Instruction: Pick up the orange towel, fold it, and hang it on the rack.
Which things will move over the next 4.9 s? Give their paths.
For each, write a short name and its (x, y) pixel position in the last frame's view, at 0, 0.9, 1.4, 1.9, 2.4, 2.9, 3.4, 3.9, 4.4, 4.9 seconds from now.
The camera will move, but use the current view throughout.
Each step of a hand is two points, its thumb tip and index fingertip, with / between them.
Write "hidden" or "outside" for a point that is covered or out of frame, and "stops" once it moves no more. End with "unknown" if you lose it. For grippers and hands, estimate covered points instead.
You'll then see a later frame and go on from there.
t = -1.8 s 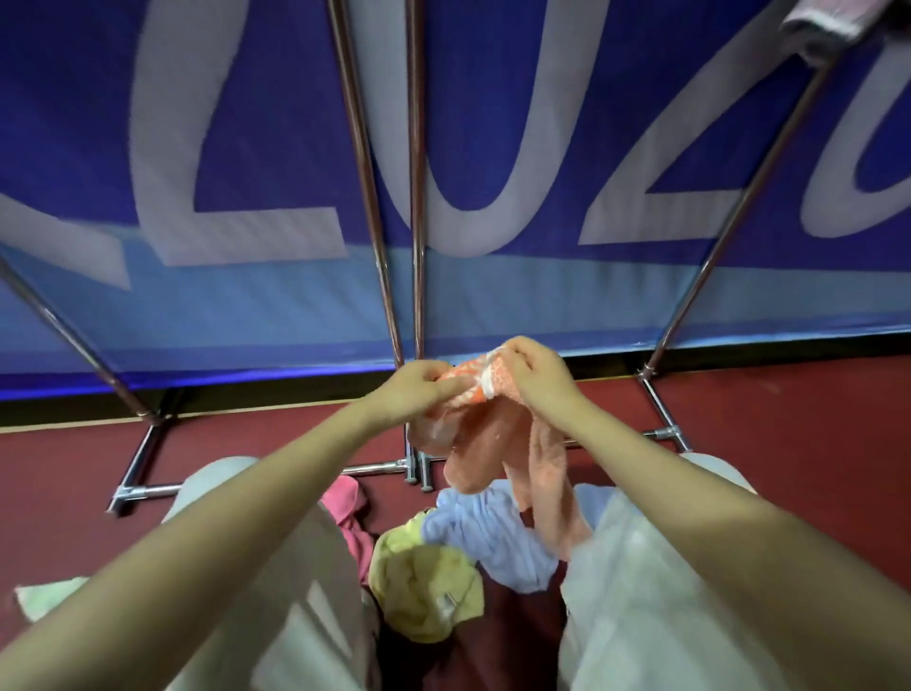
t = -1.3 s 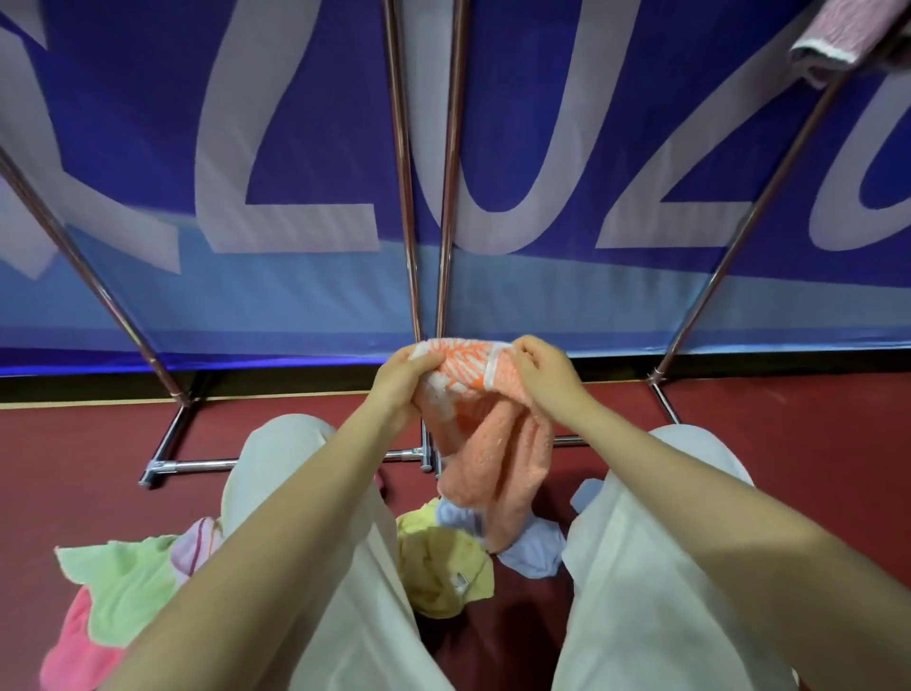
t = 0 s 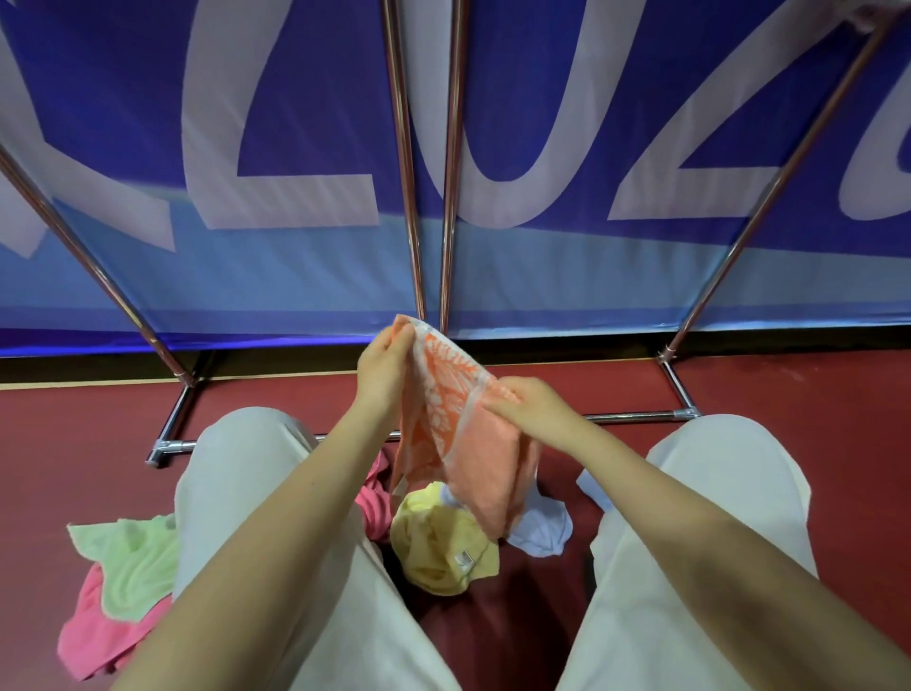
orange towel: (463, 435) (484, 445) (487, 428) (486, 428) (470, 444) (486, 439) (500, 452) (500, 432) (462, 416) (477, 427)
left hand: (407, 324)/(420, 327) (425, 346)/(417, 355) (473, 340)/(489, 350) (454, 334)/(463, 341) (365, 320)/(369, 321) (434, 340)/(451, 357) (494, 351)/(518, 365) (476, 341)/(479, 353) (381, 314)/(382, 321) (393, 325)/(404, 357)
right hand: (483, 399)/(488, 408) (504, 381)/(492, 382) (494, 346)/(483, 346) (483, 370)/(484, 380) (509, 389)/(517, 408) (511, 365)/(504, 372) (504, 361)/(494, 362) (505, 368)/(521, 387) (539, 390)/(554, 411) (562, 352)/(559, 374)

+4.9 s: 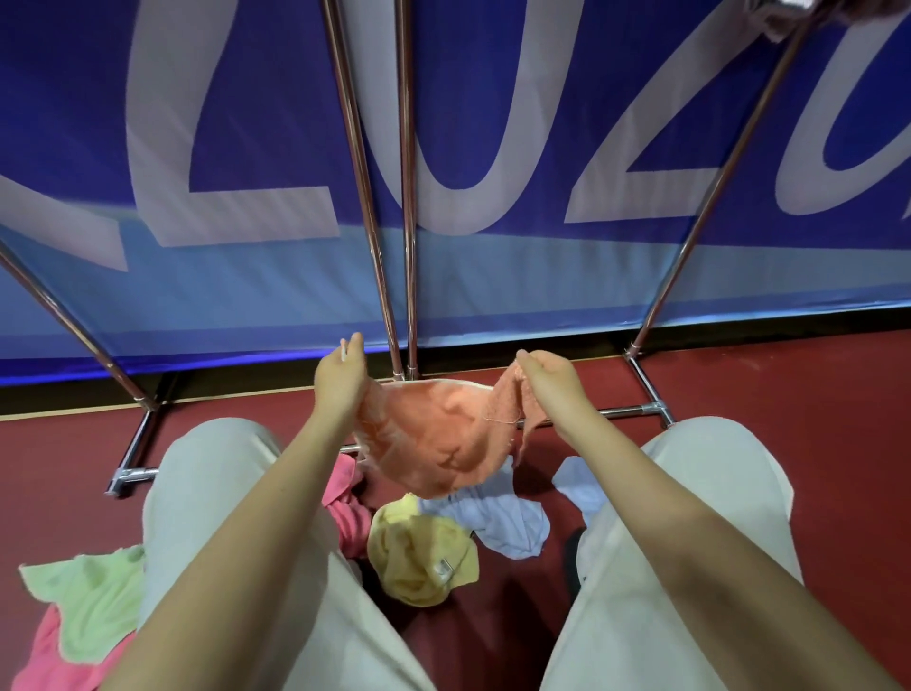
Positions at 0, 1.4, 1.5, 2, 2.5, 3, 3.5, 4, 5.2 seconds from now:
orange towel: (441, 432) (452, 442) (456, 446) (461, 429) (469, 417) (452, 425) (392, 439) (375, 442) (410, 415)
left hand: (353, 335)/(366, 367) (405, 339)/(409, 348) (410, 338)/(418, 346) (436, 340)/(458, 339) (458, 335)/(480, 332) (412, 320)/(435, 325) (329, 315)/(353, 317) (265, 324)/(288, 316) (287, 331)/(306, 339)
right hand: (520, 353)/(518, 374) (466, 343)/(468, 359) (466, 343)/(464, 356) (449, 336)/(448, 349) (467, 327)/(460, 333) (440, 344)/(438, 354) (429, 405)/(433, 416) (441, 438)/(449, 431) (529, 371)/(524, 366)

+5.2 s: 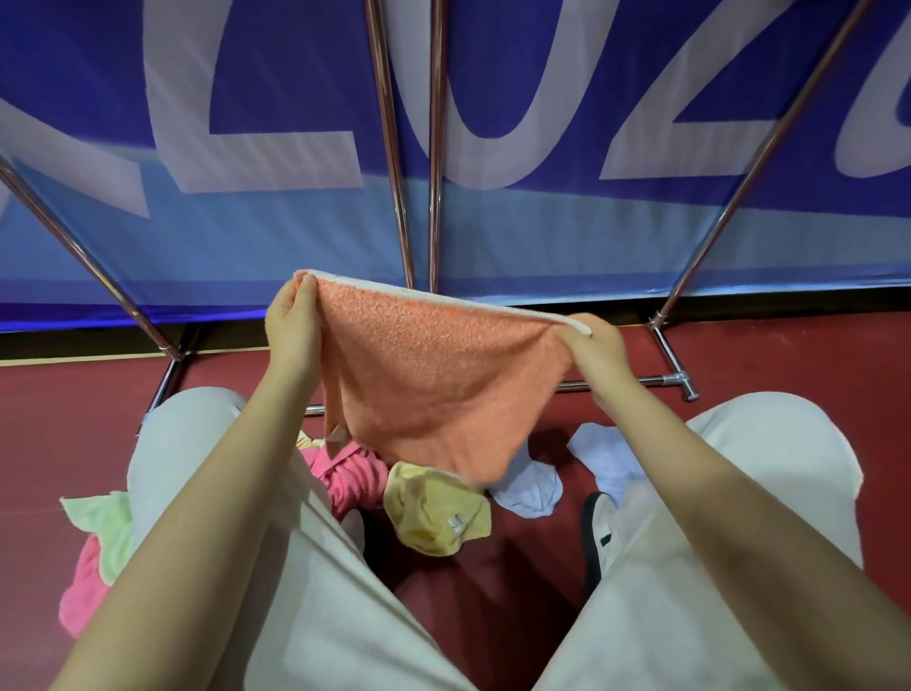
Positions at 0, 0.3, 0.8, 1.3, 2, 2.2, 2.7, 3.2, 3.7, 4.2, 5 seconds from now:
orange towel: (434, 370) (454, 358) (465, 387) (466, 369) (470, 359) (476, 372) (463, 377) (462, 381) (472, 389) (477, 387) (469, 362)
left hand: (312, 280)/(331, 289) (315, 297)/(326, 306) (327, 307)/(337, 305) (350, 298)/(364, 300) (317, 287)/(336, 296) (344, 299)/(359, 307) (429, 301)/(451, 299) (445, 302)/(465, 307) (441, 295)/(463, 297) (476, 305)/(493, 300) (443, 275)/(452, 293)
right hand: (557, 332)/(552, 326) (570, 305)/(568, 306) (572, 300)/(566, 311) (567, 304)/(569, 323) (584, 294)/(589, 320) (590, 312)/(598, 322) (501, 306)/(492, 303) (482, 305)/(474, 304) (482, 305)/(474, 301) (485, 301)/(486, 302) (497, 330)/(501, 341)

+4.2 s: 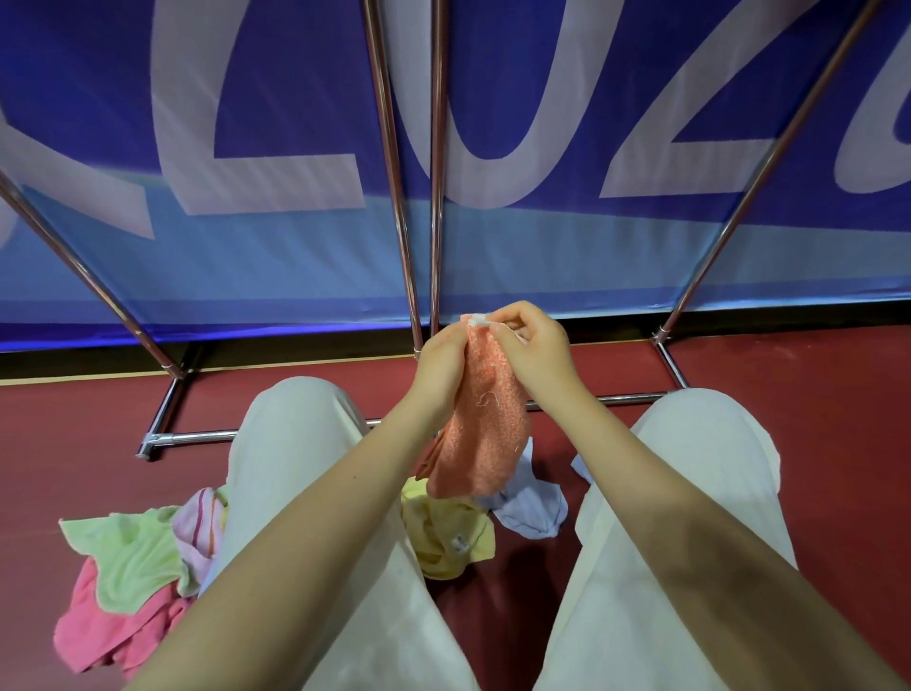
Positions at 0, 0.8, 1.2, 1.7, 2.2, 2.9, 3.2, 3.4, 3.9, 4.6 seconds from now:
orange towel: (480, 410) (471, 385) (475, 397) (492, 381) (479, 374) (501, 417) (500, 385) (499, 387) (481, 382) (485, 398)
left hand: (478, 327)/(495, 322) (444, 298)/(454, 315) (448, 300)/(459, 309) (483, 307)/(502, 310) (427, 284)/(447, 281) (436, 318)/(448, 335) (447, 317)/(463, 314) (455, 314)/(470, 309) (451, 304)/(469, 294) (453, 300)/(479, 301)
right hand: (487, 323)/(488, 324) (499, 353)/(504, 363) (526, 345)/(537, 339) (544, 349)/(554, 351) (528, 332)/(535, 320) (540, 329)/(543, 346) (538, 319)/(539, 343) (529, 315)/(526, 320) (492, 291)/(490, 294) (494, 308)/(490, 298)

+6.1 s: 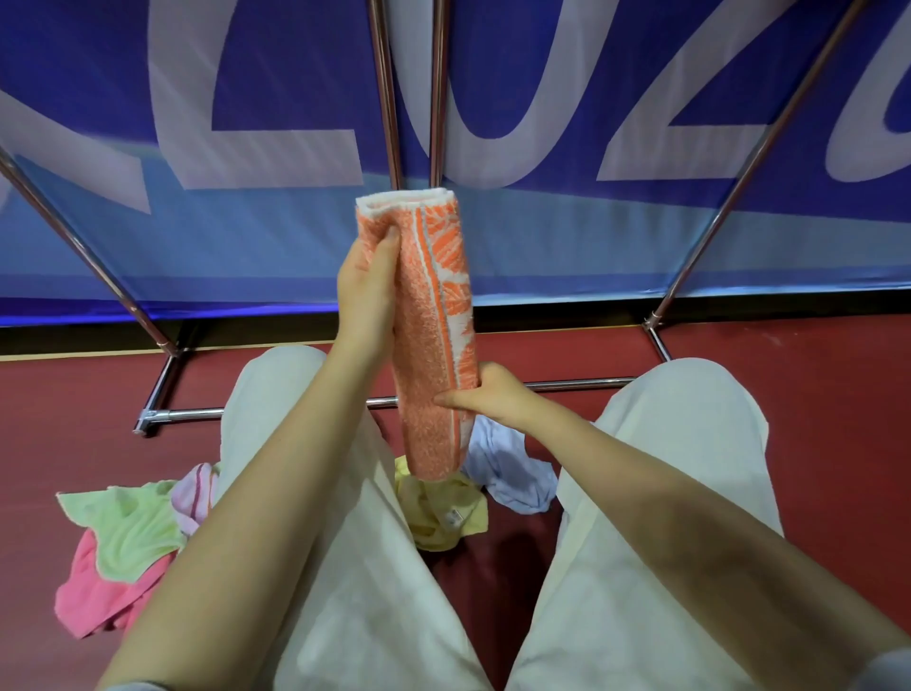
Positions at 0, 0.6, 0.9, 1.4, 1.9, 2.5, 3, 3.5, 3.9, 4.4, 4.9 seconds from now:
orange towel: (427, 331) (416, 318) (480, 248) (670, 110) outside outside outside outside outside outside outside
left hand: (396, 227)/(413, 233) (373, 236)/(392, 238) (432, 128)/(442, 119) outside outside outside outside outside outside outside outside
right hand: (439, 399)/(438, 383) (441, 356)/(434, 341) (509, 255)/(500, 256) (704, 44)/(698, 92) outside outside outside outside outside outside outside

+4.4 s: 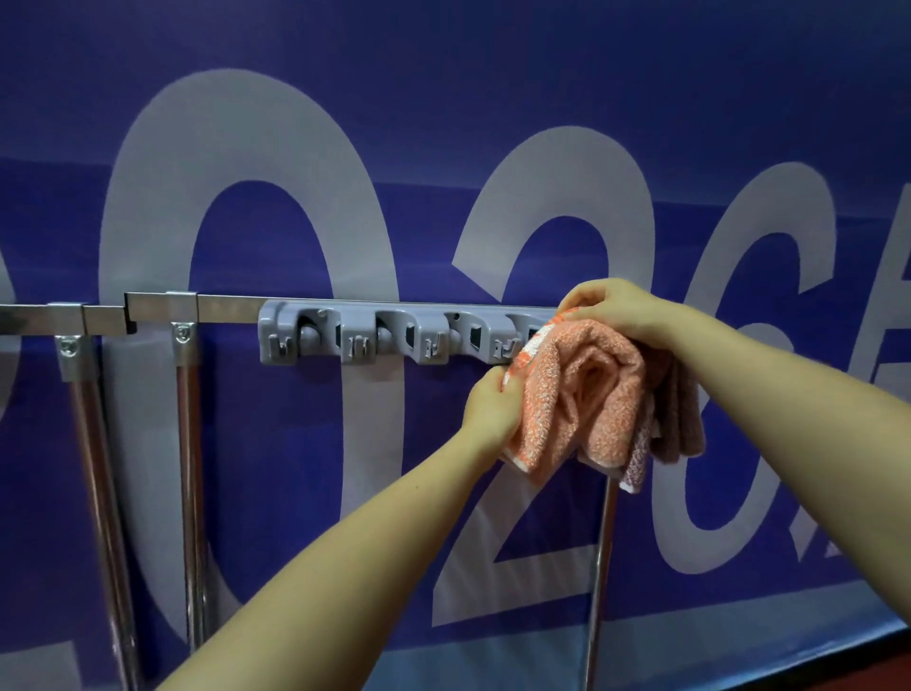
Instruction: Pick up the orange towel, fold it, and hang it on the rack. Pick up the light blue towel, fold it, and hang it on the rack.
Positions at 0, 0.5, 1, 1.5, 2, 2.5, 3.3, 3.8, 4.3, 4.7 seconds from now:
orange towel: (576, 392) (580, 402) (587, 408) (575, 412) (585, 409) (585, 410) (574, 449) hidden hidden hidden
left hand: (521, 361)/(527, 390) (526, 392)/(525, 399) (545, 355)/(565, 365) (569, 341)/(571, 325) (569, 351)/(574, 345) (568, 353)/(572, 337) outside outside outside outside
right hand: (556, 320)/(554, 318) (568, 309)/(569, 327) (582, 324)/(589, 360) (611, 352)/(590, 368) (611, 338)/(601, 324) (604, 332)/(595, 321) outside outside outside outside

